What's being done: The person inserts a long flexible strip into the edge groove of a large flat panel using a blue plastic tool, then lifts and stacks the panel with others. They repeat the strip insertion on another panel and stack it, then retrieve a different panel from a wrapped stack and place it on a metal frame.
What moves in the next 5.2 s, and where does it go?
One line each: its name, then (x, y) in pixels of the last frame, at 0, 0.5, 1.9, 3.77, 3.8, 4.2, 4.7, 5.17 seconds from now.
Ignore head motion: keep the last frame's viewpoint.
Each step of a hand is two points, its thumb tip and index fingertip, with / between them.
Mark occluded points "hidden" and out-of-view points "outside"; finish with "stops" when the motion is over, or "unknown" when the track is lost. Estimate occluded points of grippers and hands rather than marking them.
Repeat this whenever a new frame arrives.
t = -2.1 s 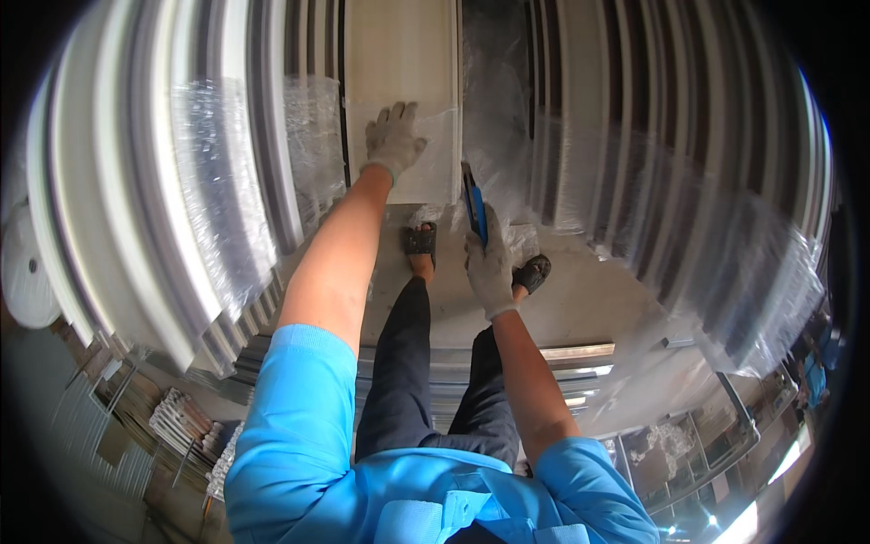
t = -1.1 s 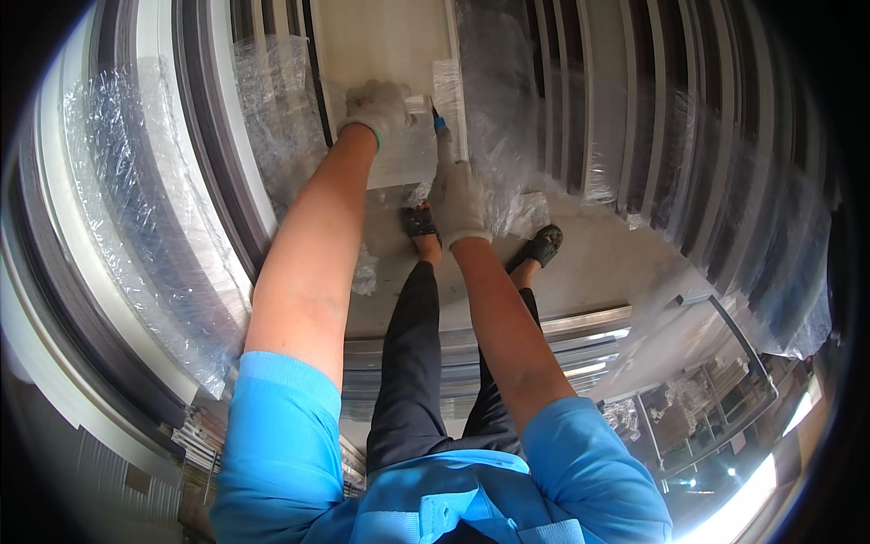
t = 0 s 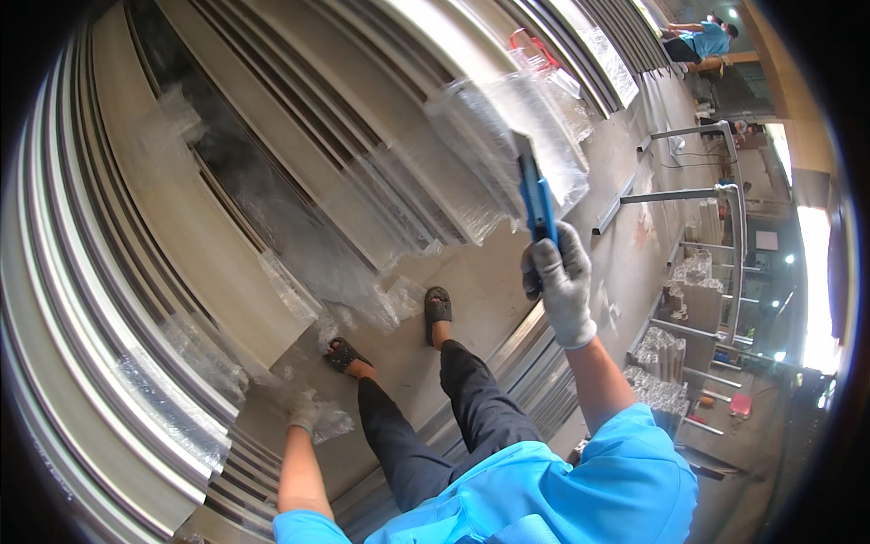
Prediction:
blue utility knife: (536, 201) (625, 142) hidden hidden hidden hidden hidden hidden
long beige and brown panels: (183, 218) (183, 218) (215, 268) (239, 268) (239, 266) (234, 265) (239, 273) (227, 267)
left hand: (322, 403)/(315, 393) (340, 392)/(335, 388) (310, 336)/(296, 336) (285, 347)/(287, 346) (285, 347)/(287, 347) (286, 347)/(290, 350) (282, 358)/(288, 364) (291, 360)/(295, 366)
right hand: (541, 242)/(531, 229) (630, 152)/(618, 151) (404, 342)/(395, 332) (324, 298)/(333, 289) (325, 298)/(334, 290) (335, 302)/(336, 298) (348, 280)/(357, 272) (318, 303)/(335, 298)

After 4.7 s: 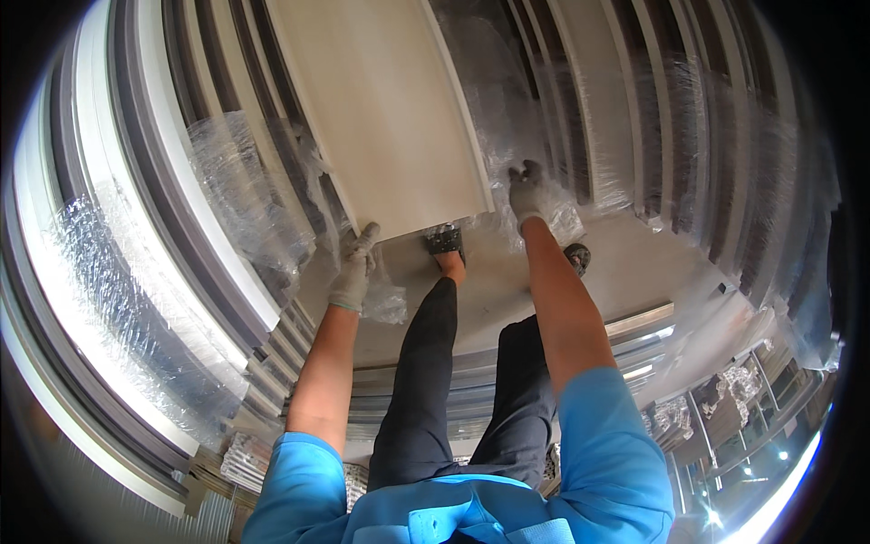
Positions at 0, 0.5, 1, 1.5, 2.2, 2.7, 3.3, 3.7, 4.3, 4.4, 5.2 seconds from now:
long beige and brown panels: (378, 84) (371, 66) (391, 64) (382, 96) (384, 122) (388, 132) (396, 153) (394, 144) (418, 169) (423, 166) (425, 186)
clear plastic wrap band: (315, 190) (315, 190) (315, 190) (315, 190) (315, 190) (315, 190) (315, 190) (315, 190) (315, 190) (315, 190) (340, 160)
loose clear plastic sheet: hidden hidden outside outside (415, 168) (439, 148) (320, 330) (323, 285) stops
left hand: (374, 225)/(377, 234) (383, 229)/(383, 235) (436, 312)/(428, 305) (386, 216)/(366, 229) (360, 248)/(367, 225) (399, 255)/(405, 209) (305, 336)/(300, 313) (401, 254)/(391, 247) (440, 292)/(436, 284) (430, 270)/(426, 261) (361, 150)/(351, 150)
right hand: (509, 169)/(522, 166) (467, 181)/(484, 182) (498, 280)/(513, 275) (485, 245)/(491, 248) (501, 314)/(506, 316) (488, 263)/(498, 255) (487, 250)/(497, 242) (483, 247)/(491, 244) (505, 250)/(509, 243) (501, 240)/(505, 236) (498, 223)/(502, 222)

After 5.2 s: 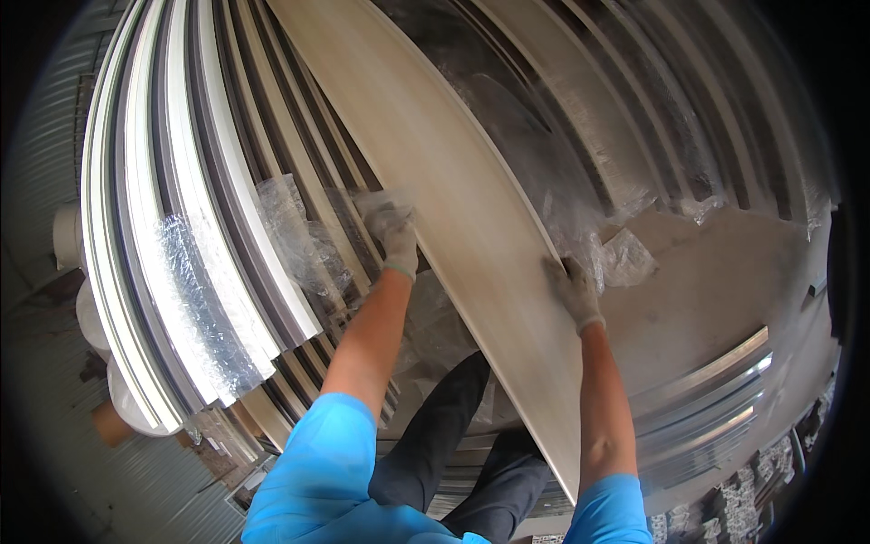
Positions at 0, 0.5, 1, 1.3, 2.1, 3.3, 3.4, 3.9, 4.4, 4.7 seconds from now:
long beige and brown panels: (476, 238) (474, 232) (491, 251) (481, 249) (506, 336) hidden hidden hidden hidden hidden
left hand: (416, 213)/(411, 216) (444, 250)/(435, 258) (439, 253)/(458, 253) (429, 254)/(454, 255) (408, 375)/(449, 344) unknown
right hand: (548, 263)/(558, 265) (557, 285)/(565, 283) (575, 345)/(584, 337) (573, 338)/(586, 336) (618, 499)/(624, 492) unknown

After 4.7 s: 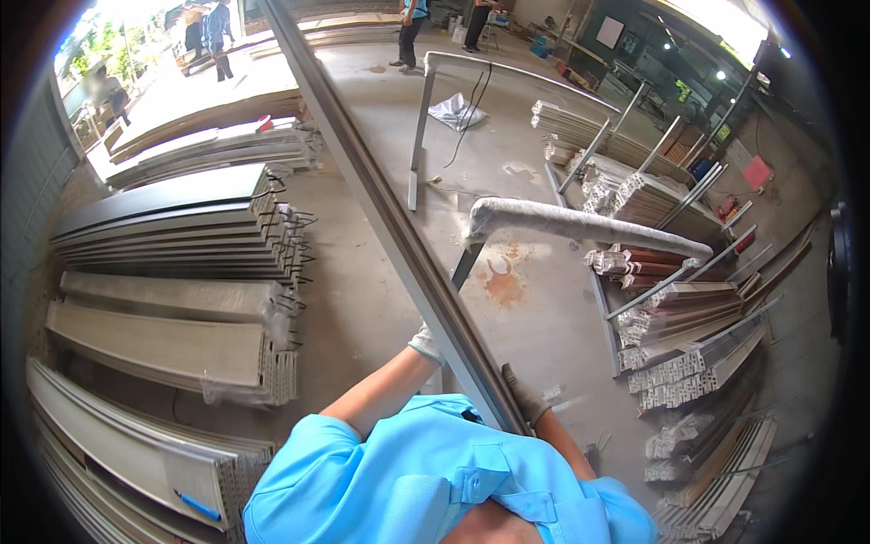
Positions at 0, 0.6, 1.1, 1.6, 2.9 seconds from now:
long beige and brown panels: (435, 302) (534, 205) (591, 183) (581, 177) (624, 249)
left hand: (454, 307)/(463, 312) (507, 177)/(536, 190) (565, 147)/(569, 152) (556, 146)/(558, 150) (340, 272)/(344, 279)
right hand: (505, 364)/(487, 385) (603, 284)/(602, 298) (631, 208)/(625, 219) (617, 191)/(615, 209) (653, 256)/(661, 257)

